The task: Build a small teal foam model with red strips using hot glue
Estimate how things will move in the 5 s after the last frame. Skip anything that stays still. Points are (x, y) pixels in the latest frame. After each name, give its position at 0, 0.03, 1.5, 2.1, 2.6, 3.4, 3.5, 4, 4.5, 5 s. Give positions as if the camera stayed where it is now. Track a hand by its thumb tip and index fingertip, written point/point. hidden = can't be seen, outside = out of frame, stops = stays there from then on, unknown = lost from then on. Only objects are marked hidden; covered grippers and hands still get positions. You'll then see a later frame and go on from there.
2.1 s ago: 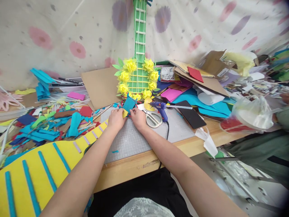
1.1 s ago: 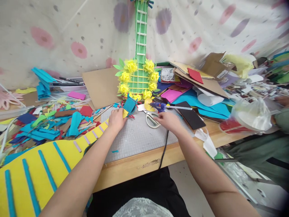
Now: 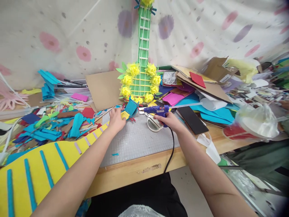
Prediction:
blue hot glue gun: (158, 111) (157, 111) (131, 104) (129, 103) (126, 103) (128, 105) (128, 105) (166, 104) (163, 110) (163, 111)
right hand: (153, 116)/(155, 119) (151, 116)/(153, 119) (130, 112)/(138, 112) (127, 110)/(135, 110) (125, 110)/(131, 106) (128, 113)/(133, 110) (128, 113)/(134, 110) (160, 107)/(160, 109) (163, 114)/(170, 113) (133, 119)/(136, 116)

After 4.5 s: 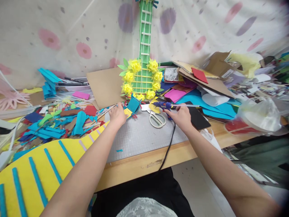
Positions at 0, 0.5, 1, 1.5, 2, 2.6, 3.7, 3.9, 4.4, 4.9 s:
right hand: (165, 110)/(172, 109) (136, 116)/(139, 113) (137, 116)/(138, 115) (137, 115)/(138, 115) (137, 115)/(138, 114) (137, 116)/(137, 115) (135, 116)/(132, 112) (135, 116)/(132, 113) (136, 115)/(132, 111) (154, 118)/(157, 122)

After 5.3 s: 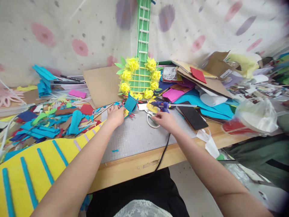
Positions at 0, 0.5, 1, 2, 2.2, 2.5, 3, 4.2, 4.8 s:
blue hot glue gun: (162, 105) (162, 105) (162, 105) (162, 106) (163, 105) (166, 101) (136, 97) (130, 100) (128, 101)
right hand: (152, 117)/(154, 121) (131, 116)/(131, 117) (130, 116)/(131, 116) (158, 111)/(162, 110) (159, 110)/(162, 110) (160, 105)/(163, 107) (135, 106)/(139, 104) (128, 107)/(137, 108) (128, 107)/(135, 105)

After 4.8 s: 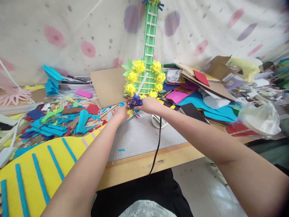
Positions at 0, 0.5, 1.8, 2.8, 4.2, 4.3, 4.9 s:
blue hot glue gun: (135, 101) (168, 99) (170, 107) stops
right hand: (135, 108)/(141, 106) (162, 104)/(164, 107) (137, 119)/(139, 117) (138, 117)/(141, 118) (137, 114)/(136, 111) (137, 114)/(136, 111) (150, 114)/(151, 116)

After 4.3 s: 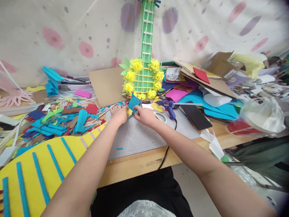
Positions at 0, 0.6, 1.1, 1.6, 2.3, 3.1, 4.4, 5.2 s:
right hand: (135, 114)/(134, 110) (148, 113)/(149, 115) (139, 117)/(141, 119) (136, 117)/(138, 117) (137, 116)/(137, 115) (136, 116)/(132, 111) stops

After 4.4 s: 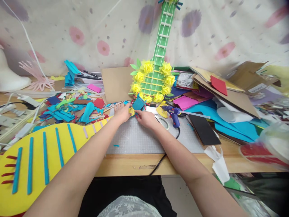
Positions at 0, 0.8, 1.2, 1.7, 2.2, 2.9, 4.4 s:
blue hot glue gun: (173, 112) (173, 112) (173, 112) (173, 111) (175, 109) (142, 97) (136, 100)
right hand: (138, 117)/(135, 111) (138, 117)/(135, 111) (151, 119)/(151, 119) (168, 114)/(173, 114) (168, 110)/(169, 110) (140, 105)/(145, 107) (135, 107)/(142, 111)

